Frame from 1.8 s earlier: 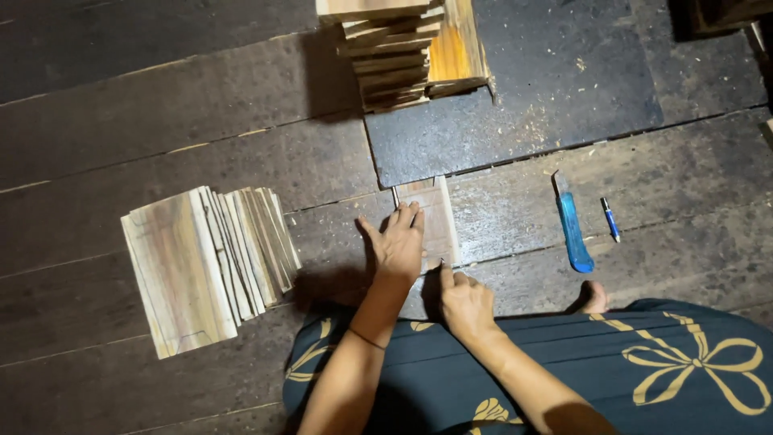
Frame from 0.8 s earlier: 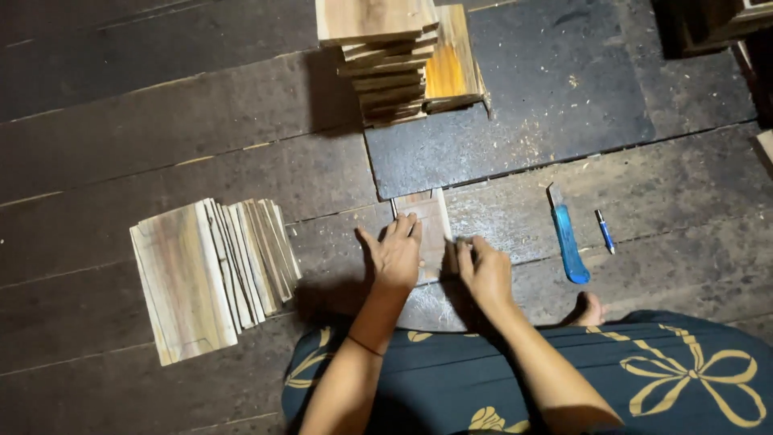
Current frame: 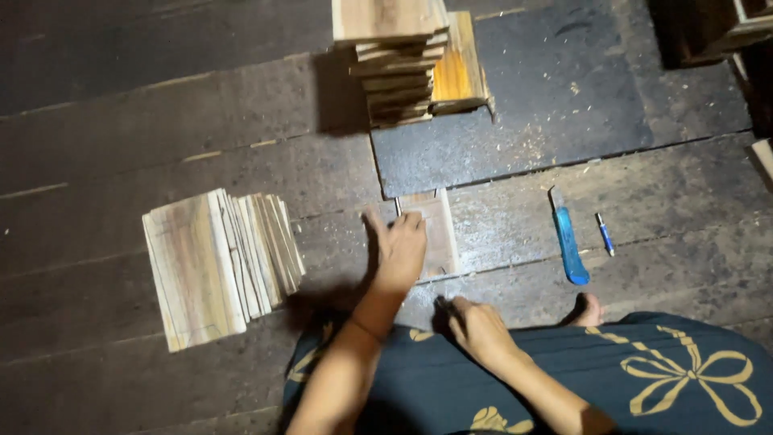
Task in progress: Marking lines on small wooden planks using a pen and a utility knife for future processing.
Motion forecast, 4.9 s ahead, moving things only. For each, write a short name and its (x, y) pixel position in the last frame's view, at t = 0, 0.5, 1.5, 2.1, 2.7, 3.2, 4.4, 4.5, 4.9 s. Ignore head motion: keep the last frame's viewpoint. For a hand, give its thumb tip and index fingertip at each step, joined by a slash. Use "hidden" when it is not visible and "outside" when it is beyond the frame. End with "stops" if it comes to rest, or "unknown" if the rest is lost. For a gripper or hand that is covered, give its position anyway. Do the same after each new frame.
blue marking pen: (443, 303) (403, 237) (421, 309) (470, 221) (378, 320) (254, 343) (365, 396) (371, 400) (374, 415)
thin brown notched template: (429, 237) (433, 238) (426, 240) (482, 219) (510, 242) stops
wooden plank with reddish grain and yellow edge: (448, 232) (448, 232) (448, 232) (403, 261) outside outside outside outside outside
left hand: (415, 235)/(423, 227) (404, 213)/(428, 175) (404, 216)/(419, 173) (396, 262)/(378, 241) (348, 285)/(381, 272) (298, 344)/(317, 319) (258, 405)/(256, 356) (272, 380)/(249, 350) (289, 393)/(287, 373)
right hand: (454, 320)/(454, 316) (399, 260)/(397, 253) (435, 331)/(433, 314) (440, 253)/(455, 227) (356, 374)/(354, 344) (287, 363)/(258, 336) (358, 409)/(339, 393) (361, 411)/(345, 394) (367, 418)/(347, 411)

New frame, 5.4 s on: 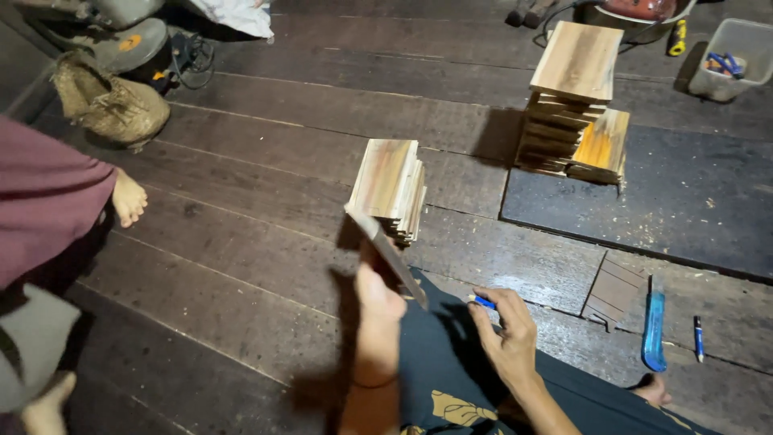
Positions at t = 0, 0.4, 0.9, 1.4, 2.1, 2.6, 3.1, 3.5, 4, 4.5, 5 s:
blue marking pen: (484, 302) (499, 293) (504, 288) (524, 282) (558, 305) (562, 323) (559, 329) (582, 325) (630, 208) (619, 155) (619, 151)
wooden plank with reddish grain and yellow edge: (386, 254) (370, 223) (426, 265) (439, 262) (385, 178) (376, 173) (374, 174) (356, 196) stops
left hand: (370, 244)/(384, 239) (335, 217)/(346, 211) (395, 251)/(406, 251) (400, 251)/(409, 243) (410, 196)/(357, 170) (406, 188)/(345, 159) (407, 199)/(352, 159) (491, 248)/(463, 210) (497, 261)/(477, 227) (496, 256)/(484, 233) (499, 259)/(496, 243)
right hand: (471, 309)/(476, 290) (490, 299)/(491, 287) (480, 284)/(473, 273) (512, 284)/(497, 268) (545, 307)/(543, 312) (552, 325)/(546, 325) (550, 330)/(544, 329) (570, 327)/(569, 315) (610, 210)/(632, 212) (580, 166)/(627, 153) (577, 160)/(633, 145)

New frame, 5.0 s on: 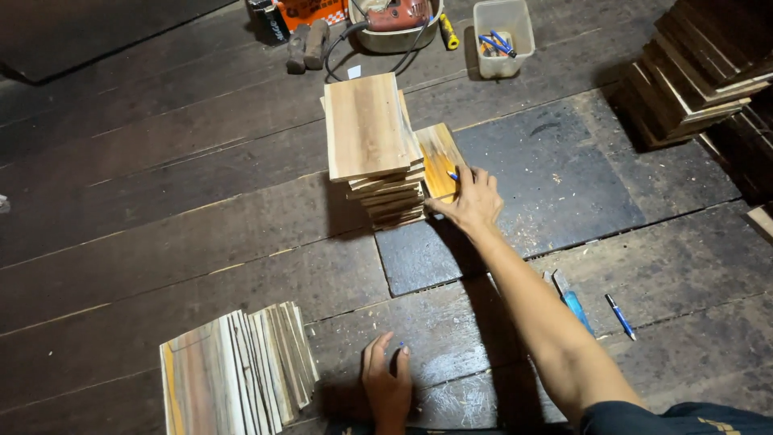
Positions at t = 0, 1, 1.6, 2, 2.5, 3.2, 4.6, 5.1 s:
blue marking pen: (454, 176) (505, 370) (491, 390) (493, 382) (499, 395) (466, 411) (489, 392) outside
wooden plank with broad orange streak: (441, 162) (464, 306) (429, 363) (430, 371) (438, 377) (440, 364) (452, 382) (441, 369)
left hand: (403, 354)/(392, 337) (372, 359)/(389, 333) (422, 374)/(405, 342) (407, 367)/(397, 345) (415, 378)/(400, 349) (419, 370)/(408, 344) (425, 378)/(440, 373) (406, 376)/(384, 345)
right hand: (423, 202)/(463, 164) (512, 371)/(494, 328) (467, 402)/(468, 380) (473, 388)/(471, 376) (466, 407)/(476, 403) (446, 418)/(454, 392) (463, 421)/(472, 368) (490, 425)/(474, 400)

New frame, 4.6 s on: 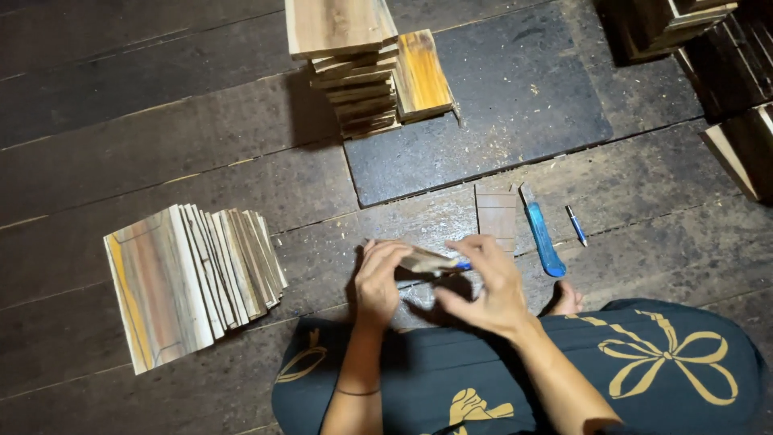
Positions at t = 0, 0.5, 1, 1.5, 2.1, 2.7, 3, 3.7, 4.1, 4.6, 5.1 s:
blue marking pen: (459, 265) (471, 307) (465, 299) (437, 232) (502, 238) (442, 256) (428, 260) (433, 269) (434, 270) (417, 256) (451, 249)
thin brown notched template: (496, 219) (496, 219) (496, 219) (496, 219) (498, 217) (433, 233) (409, 231) (408, 233) (409, 234) (407, 233) (479, 216)
wooden plank with broad orange streak: (425, 260) (414, 256) (414, 267) (416, 263) (407, 247) (404, 234) (404, 238) (404, 239) (406, 238) (404, 239) (411, 240)
left hand: (399, 254)/(414, 249) (380, 266)/(360, 241) (386, 260)/(373, 232) (418, 280)/(408, 249) (425, 294)/(391, 234) (408, 259)/(383, 226) (402, 257)/(391, 231) (406, 260)/(390, 229) (408, 260)/(391, 228) (390, 254)/(383, 227) (393, 257)/(384, 241)
right hand: (434, 291)/(445, 244) (458, 292)/(445, 270) (431, 299)/(440, 286) (428, 245)/(423, 228) (475, 250)/(519, 220) (428, 268)/(455, 230) (410, 268)/(437, 236) (426, 274)/(432, 245) (429, 274)/(434, 246) (398, 268)/(423, 227) (448, 249)/(460, 231)

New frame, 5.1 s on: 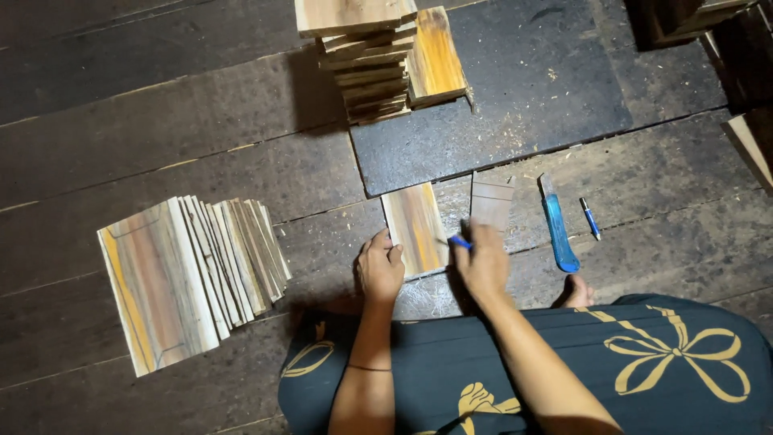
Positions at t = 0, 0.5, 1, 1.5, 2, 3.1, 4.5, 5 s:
blue marking pen: (459, 242) (447, 243) (485, 241) (456, 285) (468, 276) (468, 239) (442, 251) (438, 253)
thin brown notched template: (490, 208) (503, 211) (503, 211) (503, 211) (503, 211) (459, 219) (414, 226) (413, 227)
wooden plank with broad orange streak: (417, 231) (422, 251) (434, 246) (444, 244) (447, 244) (415, 232) stops
left hand: (398, 249)/(389, 232) (377, 242)/(363, 231) (414, 264)/(384, 242) (398, 247)/(396, 236) (410, 240)/(393, 217) (414, 251)/(396, 215) (403, 249)/(393, 218) (404, 251)/(393, 220)
right hand: (456, 242)/(469, 223) (446, 261)/(453, 215) (456, 245)/(480, 230) (456, 277)/(463, 266) (450, 265)/(457, 260) (449, 255)/(476, 224) (427, 263)/(436, 234) (427, 263)/(436, 235)

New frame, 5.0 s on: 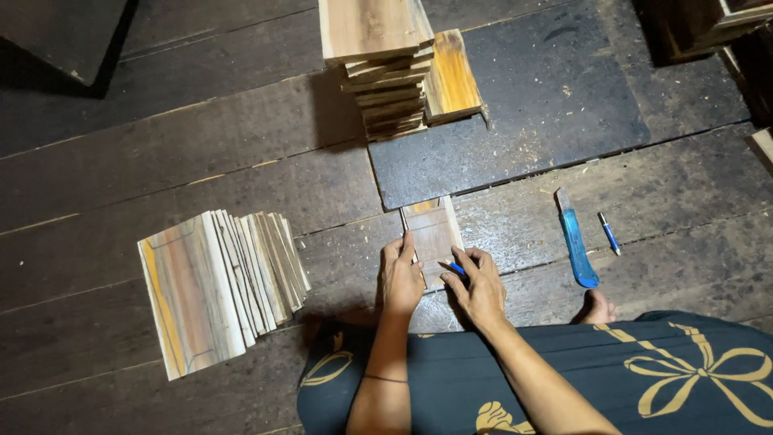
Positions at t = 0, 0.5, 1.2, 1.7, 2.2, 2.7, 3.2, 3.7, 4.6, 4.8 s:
blue marking pen: (454, 267) (477, 255) (459, 212) (446, 198) (452, 236) (458, 276) (451, 283) (443, 290) (415, 245) (410, 237)
thin brown notched template: (430, 240) (431, 241) (428, 232) (429, 233) (431, 233) (431, 233) (432, 232) (434, 240) (444, 234) (443, 237)
wooden plank with broad orange streak: (434, 240) (436, 241) (447, 225) stops
left hand: (420, 264)/(410, 234) (424, 260)/(407, 228) (442, 271)/(428, 237) (443, 270)/(430, 239) (446, 271)/(431, 240) (444, 268)/(430, 238) (445, 261)/(432, 235) (420, 219)/(418, 228) (430, 230)/(426, 143) (430, 232)/(423, 143)
right hand: (443, 276)/(452, 249) (458, 262)/(473, 238) (466, 221)/(464, 214) (454, 211)/(454, 211) (465, 270)/(469, 273) (466, 288)/(471, 288) (468, 305)/(472, 310) (452, 311)/(452, 289) (394, 244)/(401, 247) (408, 261)/(409, 262)

